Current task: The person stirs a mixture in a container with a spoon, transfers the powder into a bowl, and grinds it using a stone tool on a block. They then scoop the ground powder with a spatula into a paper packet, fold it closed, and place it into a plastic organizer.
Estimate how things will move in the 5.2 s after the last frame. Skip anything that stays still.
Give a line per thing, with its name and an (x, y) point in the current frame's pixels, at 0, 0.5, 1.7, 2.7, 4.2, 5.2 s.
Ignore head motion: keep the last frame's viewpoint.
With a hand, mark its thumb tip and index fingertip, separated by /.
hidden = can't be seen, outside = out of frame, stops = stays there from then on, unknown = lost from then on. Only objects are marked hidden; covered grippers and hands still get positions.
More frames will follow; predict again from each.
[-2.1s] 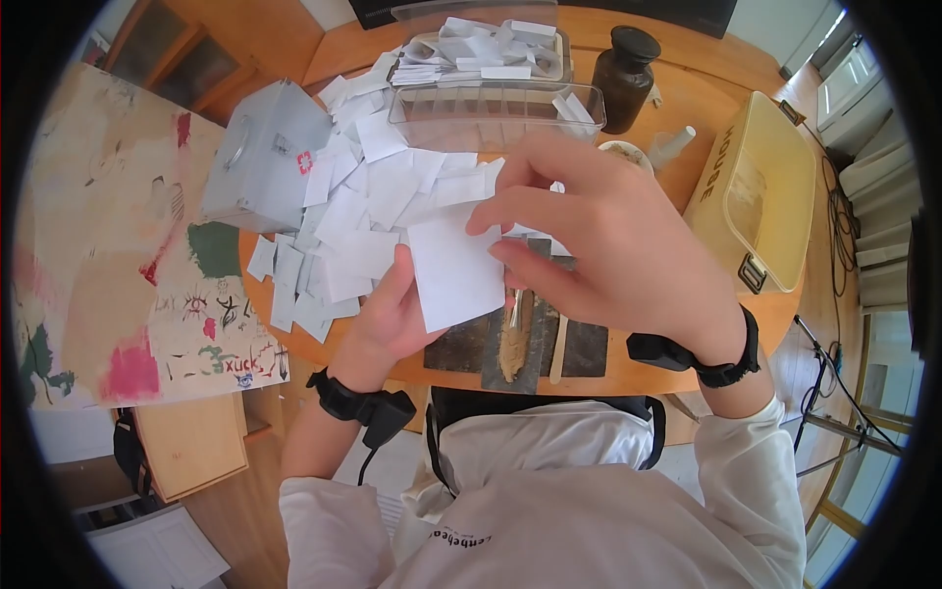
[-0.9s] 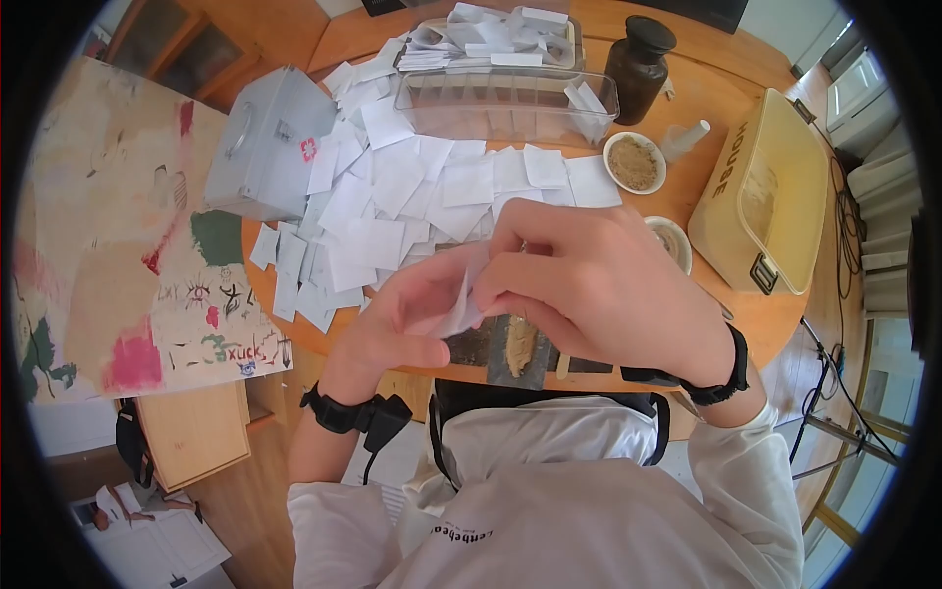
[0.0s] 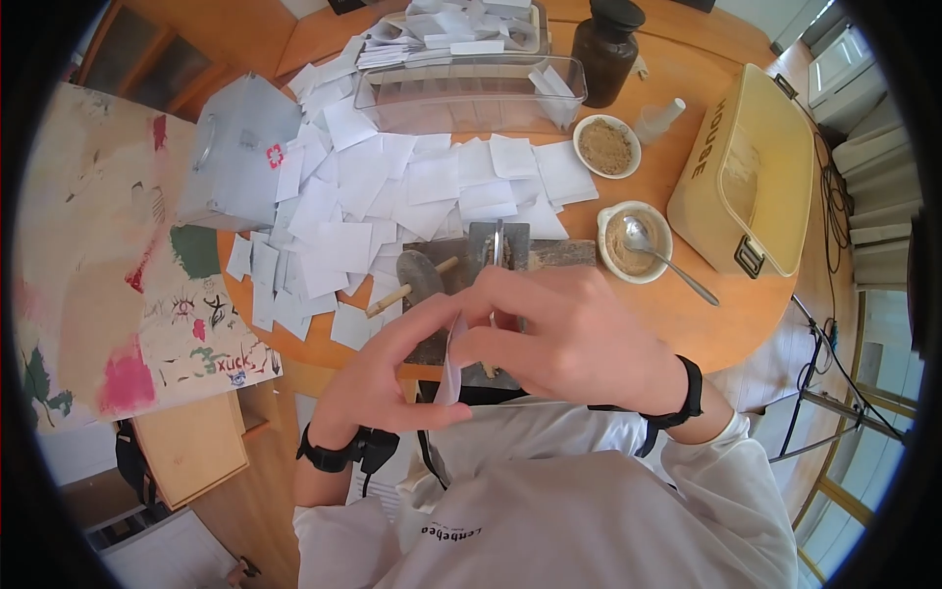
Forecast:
white paper packet: (450, 364) (432, 378) (429, 322) (460, 351) (488, 362) (337, 303)
flat metal spatula: (499, 250) (499, 250) (499, 250) (499, 250) (499, 250) (494, 272)
left hand: (461, 418)/(477, 311) (444, 439)/(452, 318) (481, 366)/(400, 243) (460, 437)/(474, 306) (508, 420)/(483, 309) (370, 342)/(302, 260)
right hand: (496, 355)/(499, 351) (491, 381)/(496, 372) (530, 289)/(512, 260) (501, 390)/(506, 361) (539, 372)/(534, 365) (501, 225)/(507, 214)

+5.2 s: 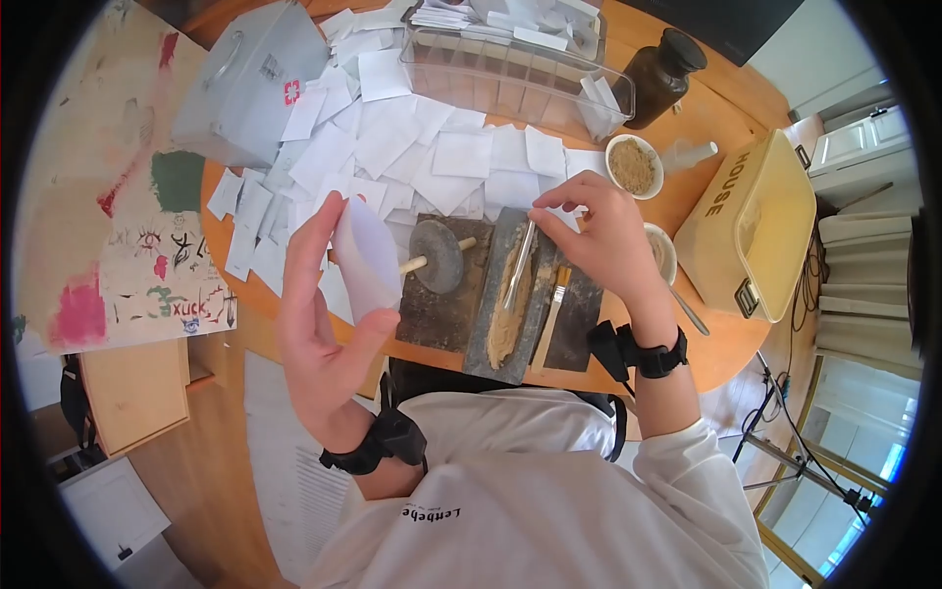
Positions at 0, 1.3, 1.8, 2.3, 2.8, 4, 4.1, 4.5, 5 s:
white paper packet: (368, 262) (414, 257) (403, 251) (373, 264) (369, 274) (371, 275) (368, 275) (372, 271) (372, 266)
flat metal spatula: (520, 262) (540, 236) (532, 230) stops
left hand: (400, 313)/(333, 204) (442, 326)/(395, 218) (432, 322)/(386, 217) (405, 330)/(357, 215) (404, 336)/(361, 224) stops
right hand: (539, 217)/(544, 208) (570, 198)/(574, 189) (627, 191)/(611, 155) (631, 211)/(612, 179) (646, 217)/(643, 186) (632, 216)/(630, 220) (630, 205)/(628, 208) (639, 206)/(633, 210) (649, 214)/(639, 207)

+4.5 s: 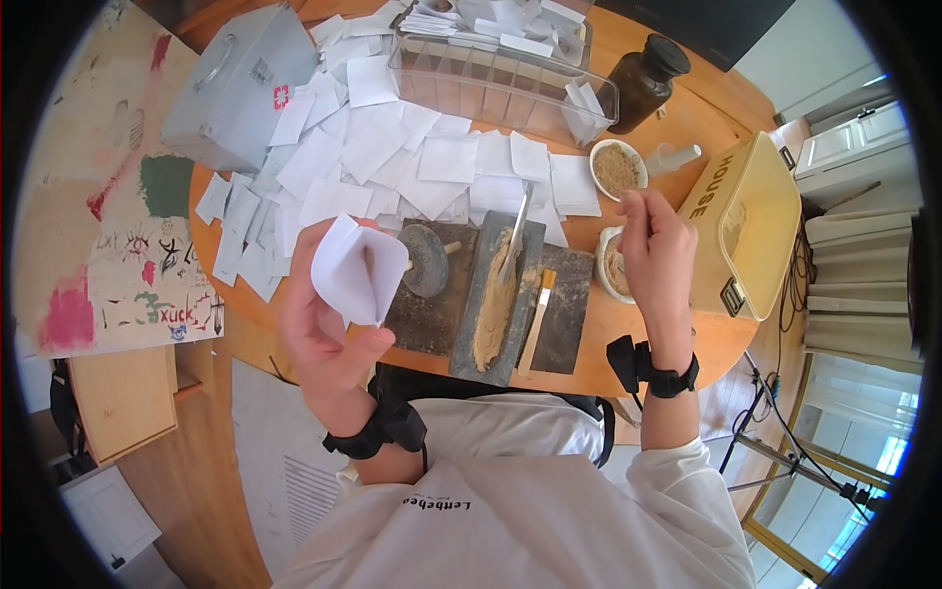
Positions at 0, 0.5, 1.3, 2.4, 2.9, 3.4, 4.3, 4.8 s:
white paper packet: (359, 271) (359, 266) (352, 277) (359, 283) (358, 282) (359, 285) (424, 289) (452, 283)
flat metal spatula: (515, 234) (515, 234) (515, 234) (510, 270) (526, 229) (530, 214) (539, 238) (541, 205)
left hand: (391, 337)/(350, 223) (391, 332)/(350, 221) (384, 344)/(347, 230) (391, 350)/(342, 235) (389, 349)/(341, 236) (391, 355)/(345, 237) (444, 330)/(418, 246) (468, 319)/(446, 239)
right hand: (623, 207)/(617, 212) (633, 215)/(623, 208) (632, 236)/(597, 207) (522, 233)/(531, 233) (543, 186)/(544, 184) (549, 171)/(542, 154) (557, 189)/(561, 181) (573, 151)/(580, 142)

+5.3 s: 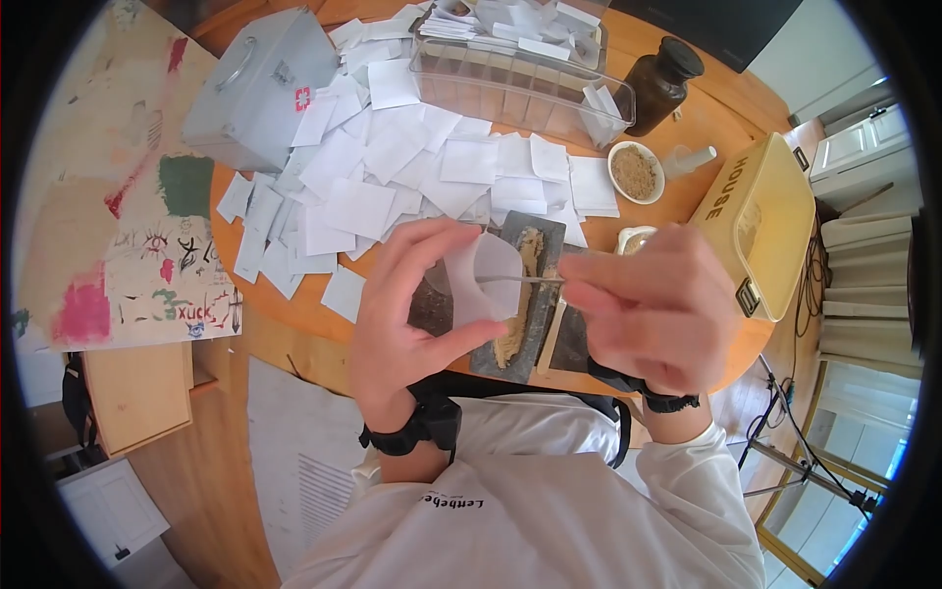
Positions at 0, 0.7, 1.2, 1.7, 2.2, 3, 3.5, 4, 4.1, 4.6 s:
white paper packet: (483, 283) (322, 261) (366, 258) (449, 277) (493, 278) (491, 320) (497, 349) (371, 315) (339, 259) (423, 267)
flat metal spatula: (527, 280) (566, 237) (539, 265) (556, 248) (549, 211) (530, 327) (516, 374) (578, 232) (572, 223) (532, 280)
left hand: (501, 326)/(471, 235) (345, 320)/(306, 207) (405, 312)/(354, 209) (465, 324)/(435, 231) (501, 325)/(482, 235) (492, 393)/(484, 267) (486, 428)/(503, 289) (434, 366)/(394, 248) (389, 318)/(335, 212) (441, 318)/(400, 221)
right hand: (561, 277)/(581, 295) (612, 204)/(613, 204) (562, 224)/(566, 220) (584, 197)/(593, 189) (578, 174)/(592, 165) (584, 291)/(601, 317) (559, 424)/(615, 419) (638, 200)/(654, 201) (616, 194)/(623, 193) (555, 234)/(564, 226)

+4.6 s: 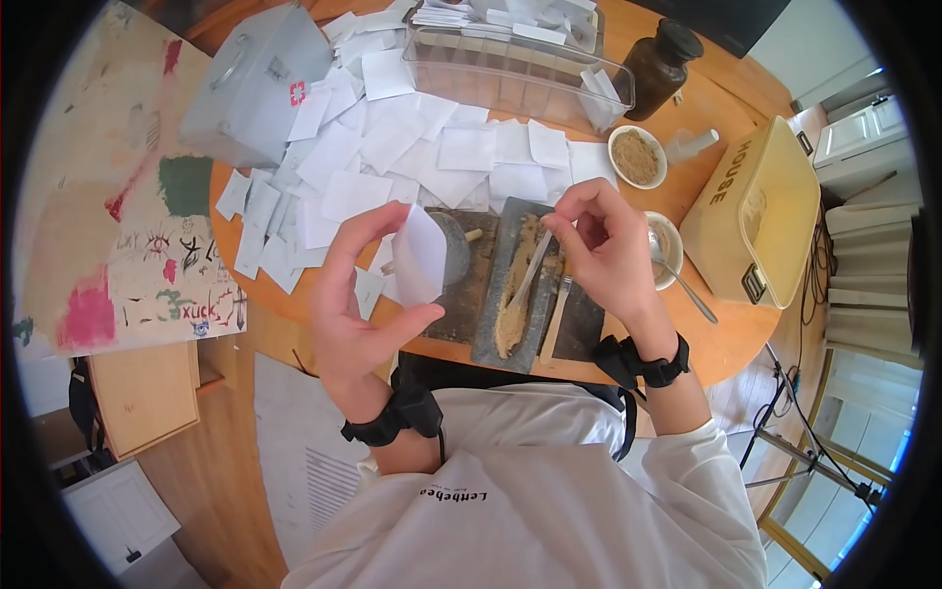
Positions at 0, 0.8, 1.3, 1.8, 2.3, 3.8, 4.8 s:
white paper packet: (418, 256) (502, 266) (471, 269) (373, 232) (484, 222) (594, 97) (593, 100)
flat metal spatula: (531, 268) (560, 198) (608, 258) (537, 236) stops
left hand: (438, 308)/(393, 211) (510, 311)/(494, 220) (485, 319)/(460, 222) (324, 258)/(360, 175) (470, 219)/(482, 184) (310, 248)/(300, 209) (773, 316)/(747, 236)
right hand: (554, 220)/(563, 212) (589, 154)/(614, 148) (681, 266)/(716, 313) (559, 191)/(558, 174) (543, 196)/(528, 151) (610, 81)/(604, 75) (780, 321)/(753, 249)

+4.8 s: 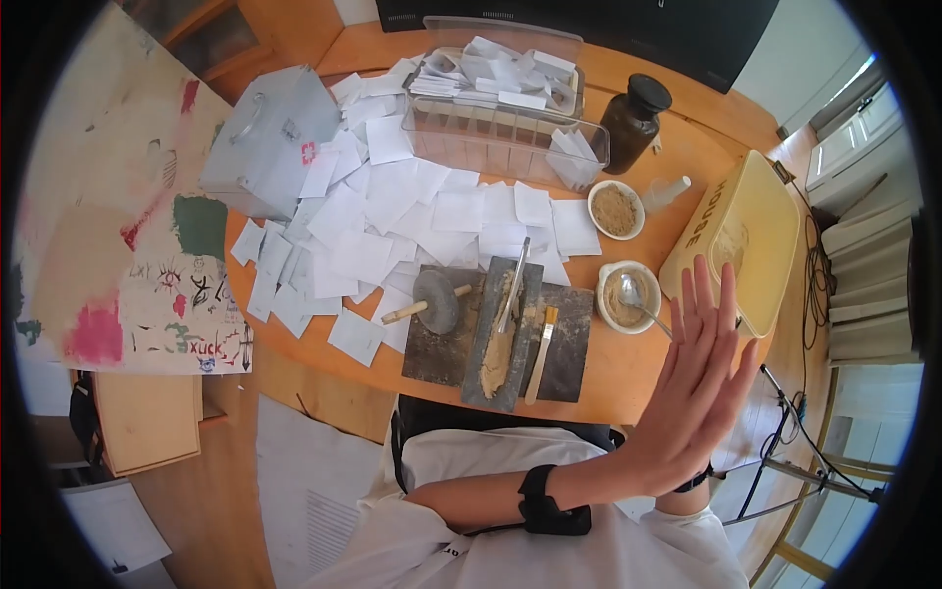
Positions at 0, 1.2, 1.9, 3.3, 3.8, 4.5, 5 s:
left hand: (738, 343)/(706, 273) (604, 310)/(653, 293) (691, 413)/(698, 346) (648, 423)/(666, 409) (659, 417)/(699, 378) (682, 449)/(714, 374) (694, 428)/(694, 334)
right hand: (743, 347)/(716, 284) (744, 355)/(710, 293) (718, 340)/(694, 344) (615, 466)/(610, 450) (666, 395)/(656, 379) (754, 346)/(714, 296) (753, 371)/(727, 297)

